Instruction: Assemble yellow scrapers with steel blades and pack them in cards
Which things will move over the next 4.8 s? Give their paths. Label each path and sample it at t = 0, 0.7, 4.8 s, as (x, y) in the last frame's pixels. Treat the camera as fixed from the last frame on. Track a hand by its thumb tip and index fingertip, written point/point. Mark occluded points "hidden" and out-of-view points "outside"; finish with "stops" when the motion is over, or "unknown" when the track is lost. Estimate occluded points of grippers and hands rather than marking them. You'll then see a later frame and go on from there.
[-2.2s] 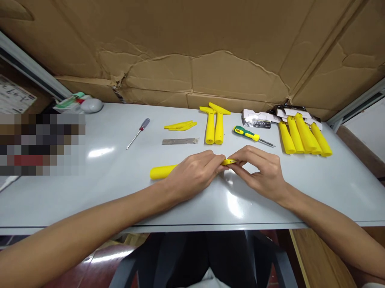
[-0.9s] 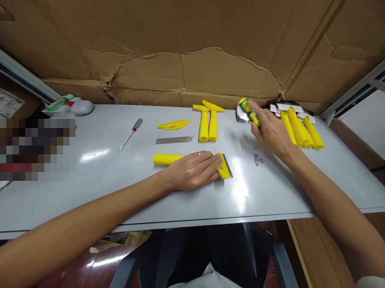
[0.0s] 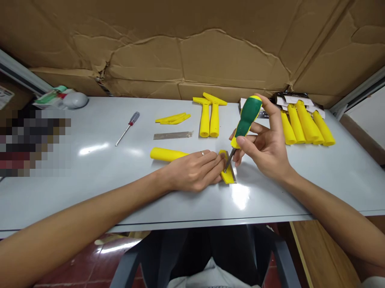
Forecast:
yellow scraper with steel blade: (195, 161) (194, 161) (202, 147)
left hand: (225, 174)/(226, 165) (226, 175)/(224, 168) (227, 158)/(227, 152)
right hand: (235, 140)/(254, 95) (236, 151)/(251, 100) unknown

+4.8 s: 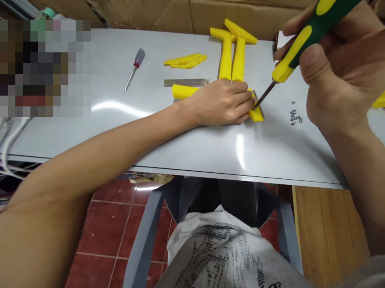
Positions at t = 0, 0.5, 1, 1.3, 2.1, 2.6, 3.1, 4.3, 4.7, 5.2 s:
green and yellow screwdriver: hidden (323, 47) (288, 107) (289, 110) (311, 44) (295, 58) (296, 58) (293, 60) (290, 50) (292, 51)
left hand: (250, 114)/(249, 109) (245, 114)/(254, 111) (248, 113)/(250, 102) (246, 115)/(250, 103) (244, 105)/(246, 104) stops

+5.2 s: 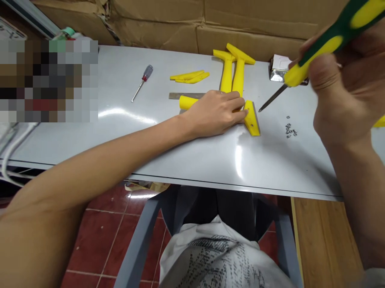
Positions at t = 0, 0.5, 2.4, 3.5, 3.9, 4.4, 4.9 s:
green and yellow screwdriver: (283, 79) (285, 81) (291, 76) (287, 76) (288, 76) (284, 75) (288, 78)

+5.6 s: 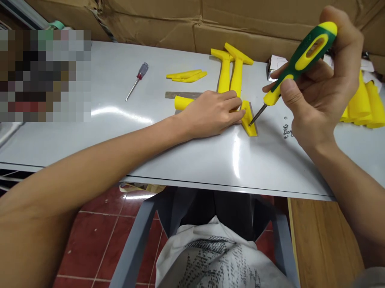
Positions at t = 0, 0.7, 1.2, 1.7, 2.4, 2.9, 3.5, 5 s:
green and yellow screwdriver: (289, 76) (291, 78) (300, 69) (287, 78) (283, 76) (284, 77) (307, 69) (270, 119)
left hand: (238, 117)/(239, 117) (239, 118)/(239, 117) (239, 118)/(239, 117) (239, 118)/(241, 117) (241, 119)/(240, 117) (240, 119)/(238, 117) (244, 120)/(242, 115) (251, 125)/(250, 106)
right hand: (283, 97)/(322, 23) (269, 103)/(319, 40) (276, 104)/(347, 18) (287, 97)/(317, 33) (282, 95)/(304, 24) (274, 86)/(310, 12) (300, 65)/(339, 7) (280, 113)/(291, 108)

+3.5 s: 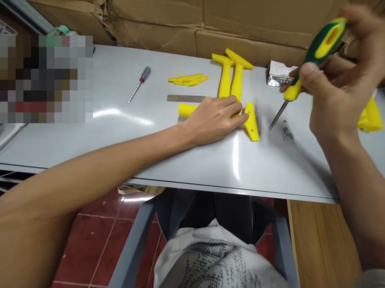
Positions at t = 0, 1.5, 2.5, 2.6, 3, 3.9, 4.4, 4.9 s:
green and yellow screwdriver: (303, 76) (268, 123) stops
left hand: (244, 123)/(241, 118) (251, 128)/(249, 109) (248, 124)/(248, 109) (248, 123)/(248, 109) (249, 126)/(250, 109) stops
right hand: (297, 72)/(332, 20) (278, 117)/(289, 111) (292, 126)/(288, 123) (291, 123)/(288, 120) (283, 111)/(279, 113) (271, 120)/(267, 118) (272, 116)/(267, 118) (275, 111)/(270, 114)

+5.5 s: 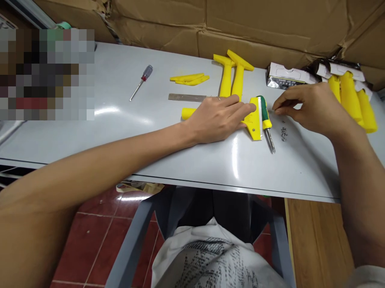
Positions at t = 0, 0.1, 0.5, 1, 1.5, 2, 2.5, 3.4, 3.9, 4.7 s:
yellow scraper with steel blade: (224, 116) (225, 115) (224, 116) (226, 117) (225, 116) (227, 115) (229, 114) (229, 112) (231, 106) (226, 126)
small metal screw: (273, 110) (275, 113) (276, 100) hidden hidden hidden hidden hidden hidden (254, 114)
left hand: (250, 126)/(253, 109) (250, 127)/(252, 109) (250, 127)/(252, 110) (253, 129)/(258, 107) (254, 125)/(255, 111) (249, 123)/(252, 125) (248, 120)/(261, 121) (248, 114)/(255, 110) (239, 109)/(254, 101) (260, 118)/(244, 125)
right hand: (279, 109)/(274, 112) (280, 108)/(275, 114) (279, 100)/(276, 100) (264, 107)/(253, 114) (261, 110)/(259, 110) (256, 113)/(260, 112) (255, 113)/(259, 102) (273, 112)/(272, 109) (277, 111)/(274, 113) (257, 112)/(253, 112)

